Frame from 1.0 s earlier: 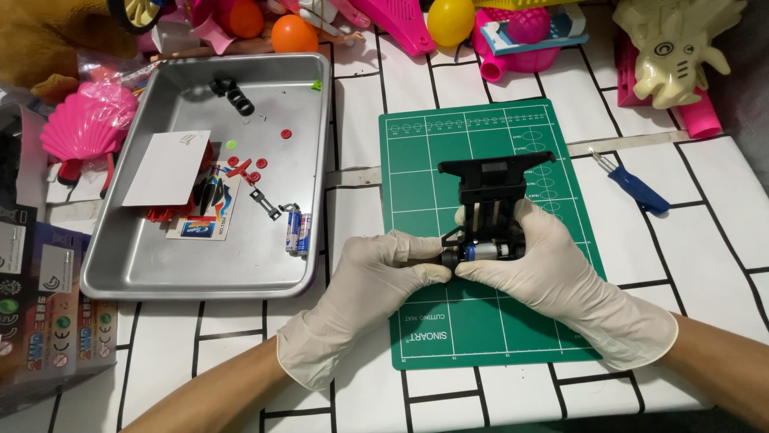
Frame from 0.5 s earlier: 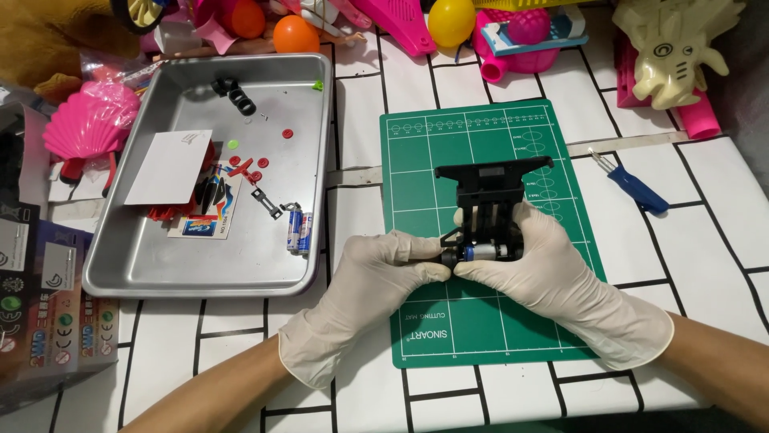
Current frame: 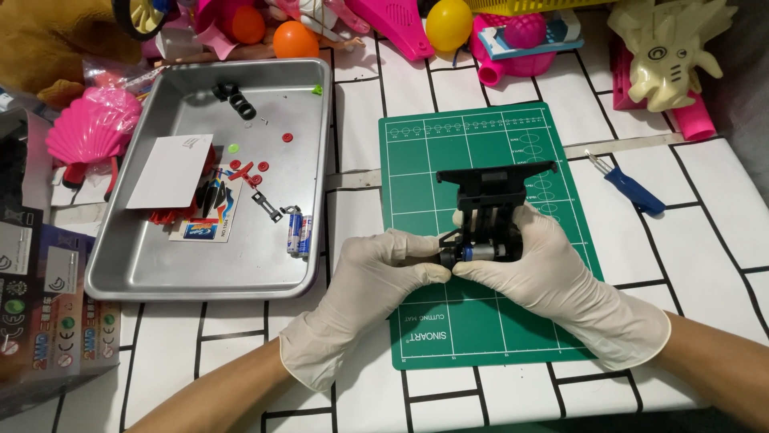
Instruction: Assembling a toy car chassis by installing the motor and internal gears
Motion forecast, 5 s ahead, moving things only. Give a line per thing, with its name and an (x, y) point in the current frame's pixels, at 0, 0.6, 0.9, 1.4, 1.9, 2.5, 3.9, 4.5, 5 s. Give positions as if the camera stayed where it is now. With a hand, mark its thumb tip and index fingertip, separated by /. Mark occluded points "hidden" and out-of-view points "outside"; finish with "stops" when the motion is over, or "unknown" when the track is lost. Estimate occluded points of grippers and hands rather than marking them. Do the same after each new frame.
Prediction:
black toy car chassis with motor: (489, 219) (493, 213) (492, 218) (491, 221) (488, 222) (486, 222) (473, 201) (463, 208) (459, 214)
left hand: (447, 276)/(448, 246) (443, 273)/(442, 243) (443, 278)/(440, 252) (445, 283)/(438, 256) (445, 283)/(441, 255) (446, 287)/(440, 257) (435, 256)/(439, 221) (435, 262)/(435, 203) (433, 270)/(434, 210)
right hand: (458, 269)/(463, 212) (462, 264)/(468, 204) (459, 268)/(465, 212) (460, 271)/(464, 213) (458, 272)/(462, 214) (457, 273)/(460, 215) (497, 265)/(484, 180) (495, 262)/(481, 187) (495, 264)/(473, 198)

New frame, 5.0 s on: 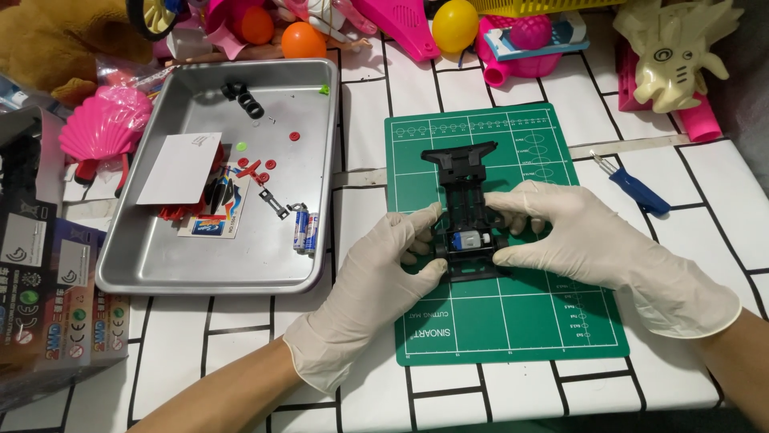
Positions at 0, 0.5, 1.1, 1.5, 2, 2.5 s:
left hand: (439, 267)/(440, 207) (440, 270)/(438, 208) (442, 273)/(442, 212) (422, 276)/(437, 209) (408, 239)/(428, 213) (294, 155)/(316, 121)
right hand: (500, 261)/(479, 197) (502, 267)/(480, 200) (501, 271)/(477, 205) (504, 274)/(479, 203) (501, 249)/(483, 199) (514, 216)/(497, 181)

